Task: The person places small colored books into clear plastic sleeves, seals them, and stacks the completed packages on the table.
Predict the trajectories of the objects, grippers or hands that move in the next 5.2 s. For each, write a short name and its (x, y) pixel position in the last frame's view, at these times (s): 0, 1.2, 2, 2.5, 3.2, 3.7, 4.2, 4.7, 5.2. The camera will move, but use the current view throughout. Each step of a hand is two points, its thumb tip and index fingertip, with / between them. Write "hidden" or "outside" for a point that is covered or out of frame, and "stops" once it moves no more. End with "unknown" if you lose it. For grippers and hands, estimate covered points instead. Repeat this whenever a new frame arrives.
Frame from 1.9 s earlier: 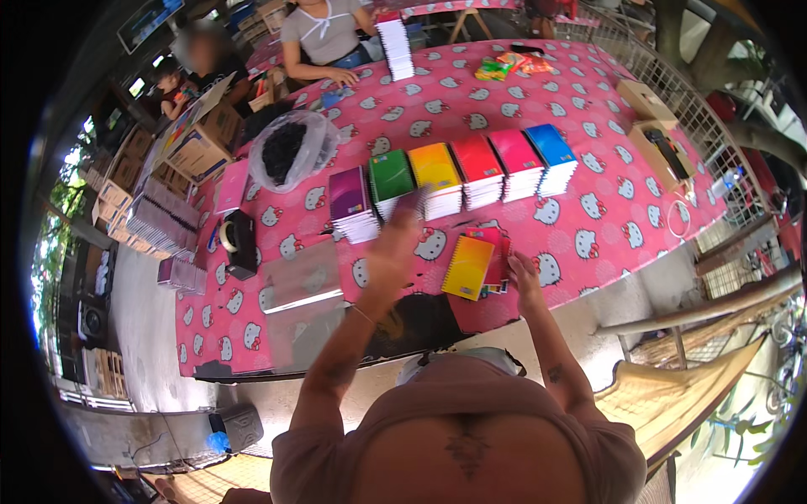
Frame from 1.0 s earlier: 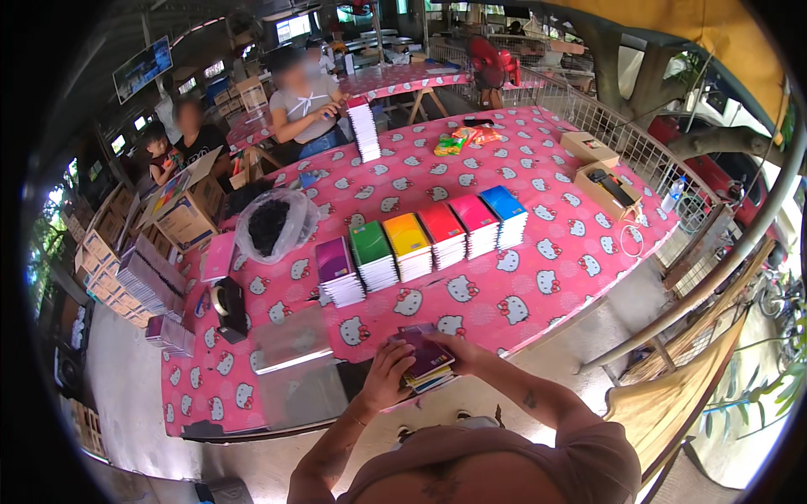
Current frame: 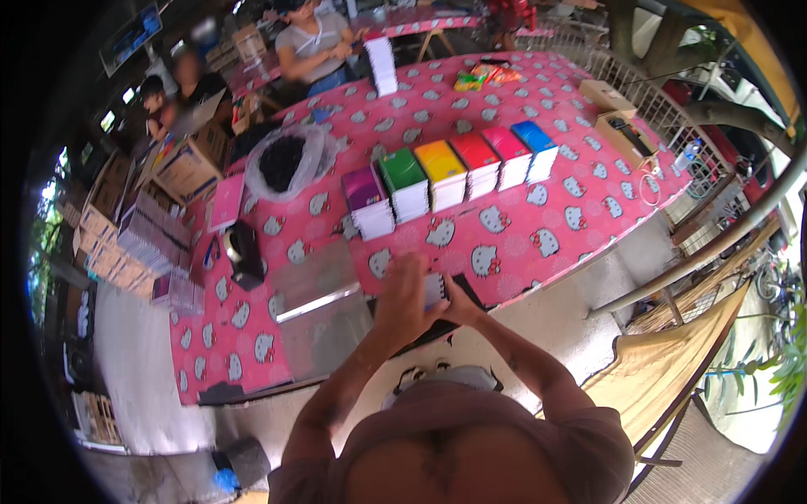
stack of small colored notebooks: (432, 292) (317, 299) stops
left hand: (441, 314)/(422, 263) (303, 294)/(301, 312) (319, 360)/(318, 356) (328, 359)/(320, 355) (287, 310)/(294, 311) (289, 311)/(296, 312) (283, 304)/(289, 307) (313, 268)/(313, 266) (310, 268)/(308, 264)
right hand: (423, 315)/(427, 276) (345, 288)/(352, 294) (365, 343)/(366, 336) (359, 345)/(360, 336) (354, 287)/(356, 287) (349, 285)/(352, 289) (322, 335)/(314, 313) stops

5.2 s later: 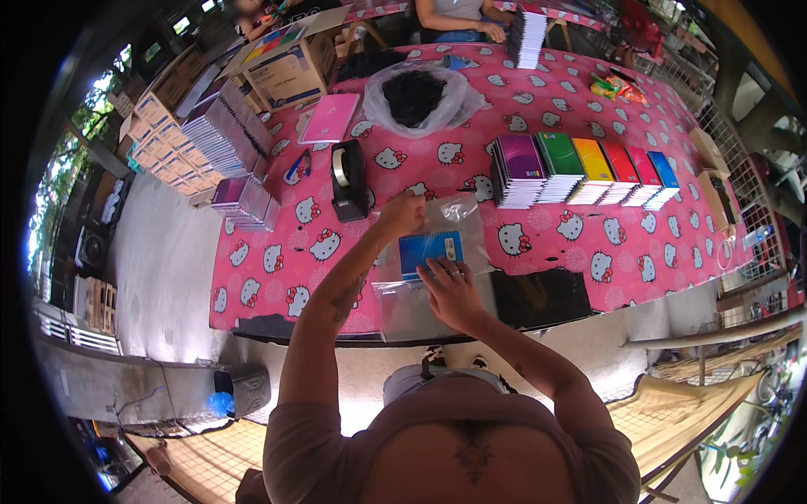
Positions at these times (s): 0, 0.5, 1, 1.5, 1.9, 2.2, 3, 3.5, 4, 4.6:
stack of small colored notebooks: (431, 253) (433, 254) (429, 257) (430, 254) (429, 258) (434, 256) (430, 257) (443, 264) (423, 251) (416, 247)
clear plastic sleeve: (431, 246) (432, 254) (429, 259) (428, 256) (423, 259) (429, 258) (426, 259) (432, 262) (422, 251) (413, 247)
left hand: (423, 217)/(421, 211) (422, 230)/(423, 226) (427, 260)/(426, 258) (426, 271)/(426, 259) (334, 198)/(333, 202) (339, 208)/(341, 204) (427, 263)/(408, 267) (424, 268)/(422, 252) (363, 234)/(366, 220) (336, 213)/(334, 215)
right hand: (433, 293)/(423, 270) (431, 293)/(423, 268) (426, 294)/(425, 271) (447, 280)/(440, 252) (447, 283)/(441, 260) (448, 283)/(442, 261) (444, 286)/(440, 260) (437, 206)/(442, 219) (426, 203)/(428, 192) (402, 268)/(401, 244)

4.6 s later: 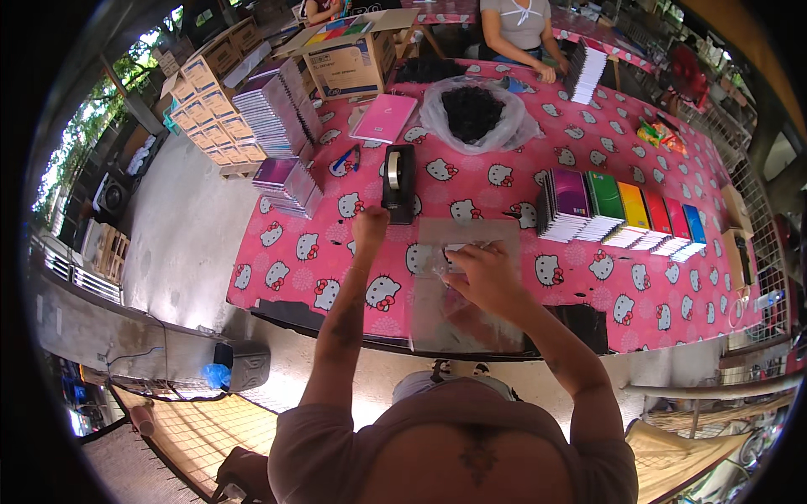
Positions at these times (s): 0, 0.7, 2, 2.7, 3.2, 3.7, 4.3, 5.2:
stack of small colored notebooks: (464, 262) (469, 262) (465, 270) (467, 263) (466, 264) (455, 265) (478, 270) (485, 283)
clear plastic sleeve: (462, 262) (467, 262) (466, 266) (465, 260) (464, 261) (455, 262) (479, 270) (480, 283)
left hand: (383, 212)/(381, 214) (441, 249)/(448, 246) (456, 261)/(461, 248) (389, 196)/(389, 198) (385, 210)/(382, 208) (450, 240)/(450, 242) (472, 273)/(459, 240) (393, 197)/(393, 198)
right hand: (448, 280)/(451, 257) (485, 271)/(494, 237) (475, 266)/(474, 248) (472, 252)/(483, 230) (474, 251)/(486, 232) (467, 249)/(479, 227) (492, 281)/(471, 271) (473, 286)/(479, 270)

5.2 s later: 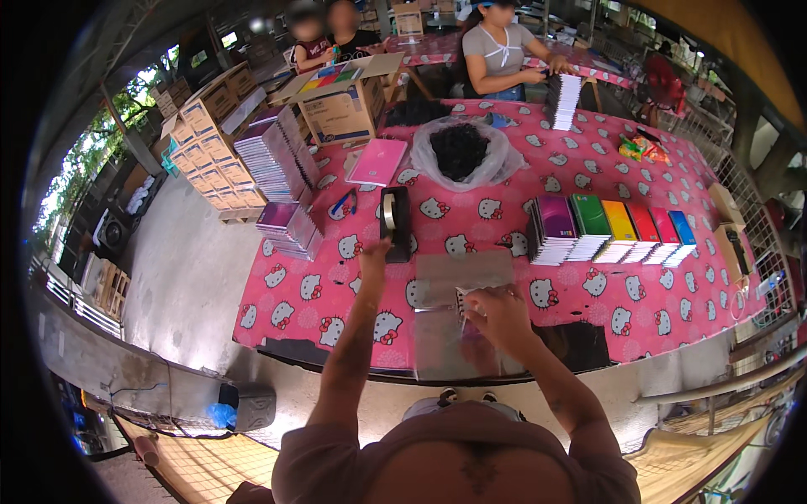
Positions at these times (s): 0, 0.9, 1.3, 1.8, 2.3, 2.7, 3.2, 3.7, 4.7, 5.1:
left hand: (381, 239)/(382, 240) (451, 298)/(458, 293) (468, 298)/(476, 292) (442, 295)/(449, 289) (471, 283)/(468, 251) (450, 290)/(448, 274) (451, 291)/(455, 278) (459, 317)/(466, 294) (381, 242)/(381, 240) (366, 257)/(363, 261)
right hand: (464, 315)/(468, 299) (493, 318)/(505, 285) (485, 330)/(481, 301) (502, 281)/(504, 257) (471, 329)/(462, 311) (467, 286)/(459, 268) (474, 299)/(472, 275) (476, 312)/(469, 299) (474, 293)/(478, 281) (472, 295)/(478, 283)

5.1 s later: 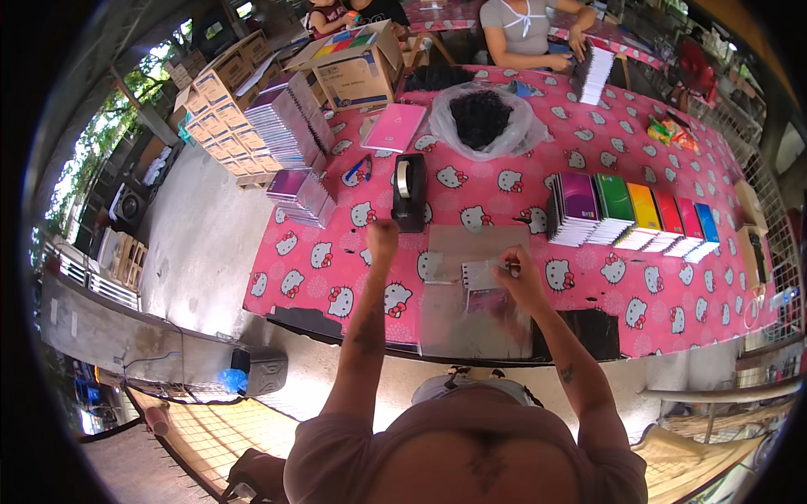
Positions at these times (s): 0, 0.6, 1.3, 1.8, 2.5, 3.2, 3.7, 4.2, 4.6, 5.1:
stack of small colored notebooks: (485, 285) (481, 284) (341, 197) (271, 177) (308, 175) stops
clear plastic sleeve: (485, 282) (481, 282) (341, 197) (271, 177) (308, 175) stops
stack of small colored notebooks: hidden hidden hidden hidden hidden (663, 307) (667, 304) (676, 306) (669, 305) (691, 303)
green spiral notebook: hidden hidden hidden hidden (623, 199) (623, 199) (623, 199) (661, 240) (659, 304) (658, 302)
green spiral notebook: hidden hidden hidden hidden hidden hidden hidden (653, 248) (656, 255) (619, 200)
left hand: (390, 223)/(388, 226) (480, 258)/(479, 259) (334, 211)/(325, 204) (269, 170)/(267, 192) (687, 262)/(695, 241) (647, 276)/(652, 256) (646, 321)/(655, 311) (642, 258)/(648, 243) (643, 288)/(655, 277) (645, 233)/(652, 218)
right hand: (493, 271)/(501, 259) (492, 266)/(500, 252) (485, 317)/(489, 303) (480, 326)/(481, 311) (699, 257)/(709, 234) (671, 260)/(676, 241) (670, 300)/(669, 285) (661, 239)/(657, 226) (663, 296)/(677, 281) (678, 271)/(681, 258)

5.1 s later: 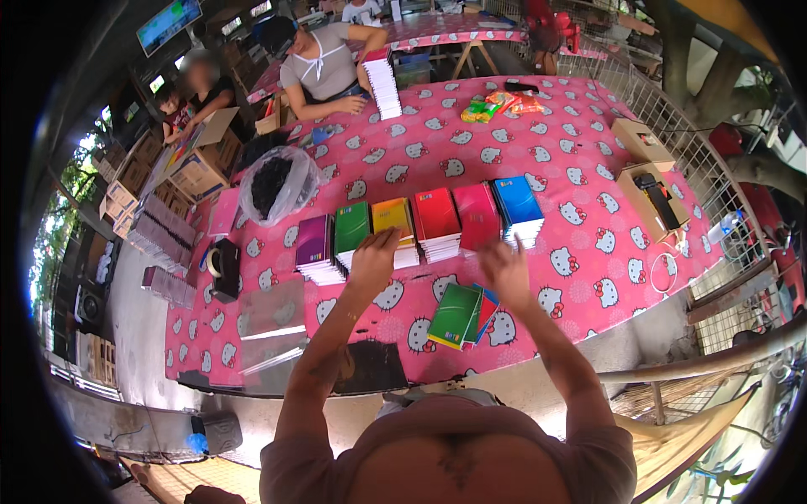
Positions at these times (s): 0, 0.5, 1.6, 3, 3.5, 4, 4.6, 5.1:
stack of small colored notebooks: (462, 315) (462, 315) (425, 323) (346, 354) (241, 312) (270, 328) (263, 330) (263, 330)
clear plastic sleeve: (274, 334) (274, 334) (274, 334) (274, 334) (282, 335) (291, 336) (283, 336) (277, 335)
left hand: (393, 247)/(398, 228) (463, 271)/(450, 274) (400, 348)/(405, 319) (361, 366)/(353, 323) (233, 299)/(245, 305) (271, 314)/(275, 331) (257, 332)/(264, 337) (258, 370)/(259, 366)
right hand: (481, 270)/(478, 254) (543, 230)/(539, 212) (435, 315)/(438, 309) (355, 359)/(371, 326) (303, 333)/(304, 312) (321, 356)/(314, 343) (306, 335)/(312, 332) (299, 367)/(303, 360)

